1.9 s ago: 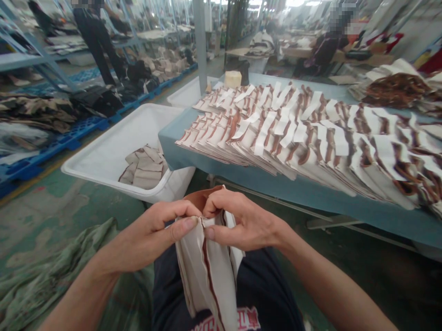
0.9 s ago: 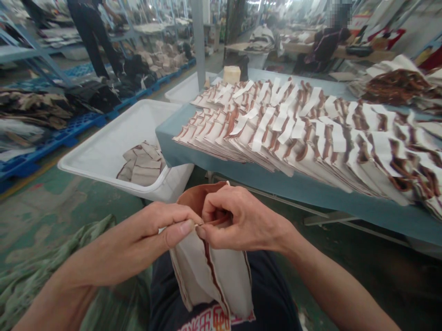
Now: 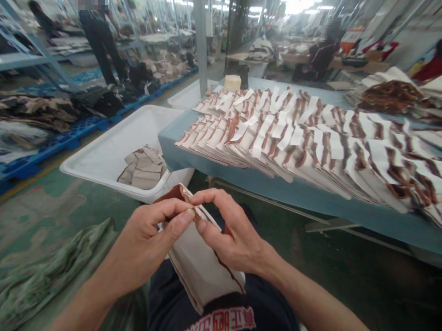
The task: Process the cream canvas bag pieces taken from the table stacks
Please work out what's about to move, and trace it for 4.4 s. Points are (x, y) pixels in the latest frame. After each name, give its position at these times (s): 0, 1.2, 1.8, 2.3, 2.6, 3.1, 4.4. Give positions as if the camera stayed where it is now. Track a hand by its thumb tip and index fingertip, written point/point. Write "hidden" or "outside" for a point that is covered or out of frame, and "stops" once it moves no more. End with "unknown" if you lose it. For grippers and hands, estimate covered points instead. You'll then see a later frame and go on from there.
cream canvas bag piece with brown lining: (200, 250) (195, 257) (197, 263) (195, 261) (193, 263) (198, 268) (201, 260)
left hand: (194, 215)/(196, 231) (184, 223)/(188, 239) (173, 233)/(172, 251) (172, 227)/(186, 232) (173, 228)/(179, 239) (187, 237)/(181, 255) (185, 234)/(158, 252)
right hand: (201, 220)/(194, 209) (174, 250)/(187, 222) (191, 241)/(198, 242) (198, 237)/(201, 241) (201, 238)/(201, 244) (194, 236)/(211, 247) (218, 204)/(227, 219)

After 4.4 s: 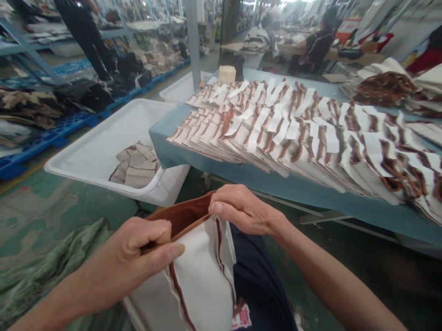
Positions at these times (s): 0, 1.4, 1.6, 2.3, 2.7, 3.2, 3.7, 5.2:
cream canvas bag piece with brown lining: (190, 267) (209, 263) (205, 265) (199, 271) (199, 271) (202, 277) (202, 276) (197, 268)
left hand: (174, 239)/(143, 260) (194, 234)/(193, 246) (191, 232)/(192, 246) (190, 241)/(185, 250) (187, 238)/(189, 248) (191, 244)/(185, 255) (177, 232)/(183, 243) unknown
right hand: (208, 206)/(219, 220) (204, 227)/(210, 226) (198, 243)/(206, 228) (192, 234)/(199, 233) (202, 227)/(203, 236) (201, 231)/(203, 238) (195, 233)/(196, 233) (192, 248)/(199, 246)

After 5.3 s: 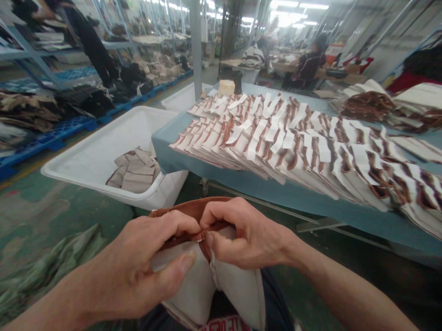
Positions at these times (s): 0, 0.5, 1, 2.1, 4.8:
cream canvas bag piece with brown lining: (213, 267) (213, 269) (226, 271) (202, 260) (209, 263)
left hand: (185, 244)/(196, 244) (196, 240)/(182, 253) (220, 231)/(191, 254) (181, 243)/(181, 240) (197, 231)/(198, 247)
right hand: (210, 241)/(212, 244) (207, 237)/(212, 247) (212, 243)/(235, 241) (202, 250)/(214, 250) (214, 235)/(226, 247)

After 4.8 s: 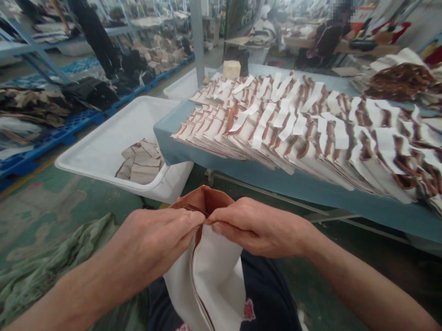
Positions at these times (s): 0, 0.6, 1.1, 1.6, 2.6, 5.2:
white fabric strip: (244, 116) (244, 116) (244, 116) (244, 116) (244, 116) (230, 103)
left hand: (192, 224)/(195, 240) (189, 229)/(204, 234) (188, 223)/(201, 232) (180, 230)/(193, 221) (186, 235)/(171, 264) unknown
right hand: (211, 228)/(225, 241) (199, 228)/(233, 232) (196, 219)/(224, 233) (193, 238)/(216, 242) (210, 244)/(216, 249) (236, 130)/(233, 129)

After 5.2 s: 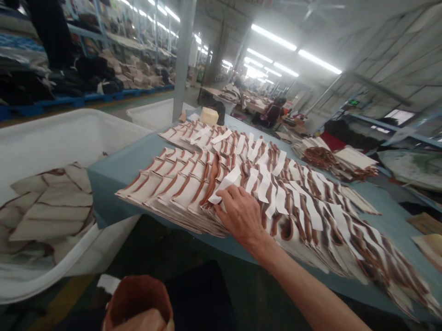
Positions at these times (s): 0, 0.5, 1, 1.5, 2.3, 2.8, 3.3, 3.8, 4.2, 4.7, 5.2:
white fabric strip: (226, 184) (243, 160) (252, 133) outside hidden hidden outside hidden hidden hidden outside
right hand: (221, 202)/(218, 200) (248, 155)/(247, 164) (271, 124)/(262, 136) outside unknown

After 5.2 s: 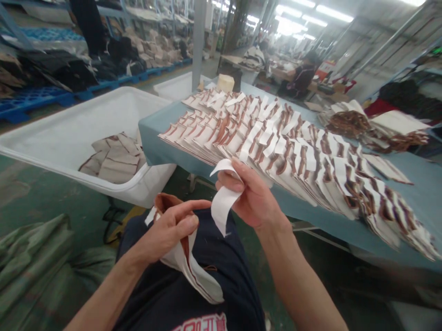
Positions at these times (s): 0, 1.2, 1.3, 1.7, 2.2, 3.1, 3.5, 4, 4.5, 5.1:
cream canvas bag piece with brown lining: (184, 250) (180, 274) (178, 275) (180, 274) (184, 265) (185, 259) (158, 251) (156, 253) (167, 243) (171, 240)
white fabric strip: (222, 195) (197, 214) (202, 217) (219, 233) (219, 227) (197, 232) (180, 251) (179, 251) (201, 244) (183, 227)
left hand: (204, 220)/(208, 213) (184, 244)/(172, 264) (182, 244)/(169, 264) (185, 243)/(167, 272) (175, 233)/(173, 248) (182, 234)/(182, 250) (144, 211)/(145, 245) (162, 237)/(158, 259) (168, 238)/(171, 256) (172, 231)/(177, 249)
right hand: (226, 157)/(237, 181) (214, 165)/(218, 180) (229, 168)/(231, 185) (262, 199)/(256, 222) (262, 202)/(252, 224) (181, 235)/(193, 240) (177, 273)/(185, 284) (179, 266)/(179, 279) (197, 241)/(203, 257) (187, 224)/(192, 240)

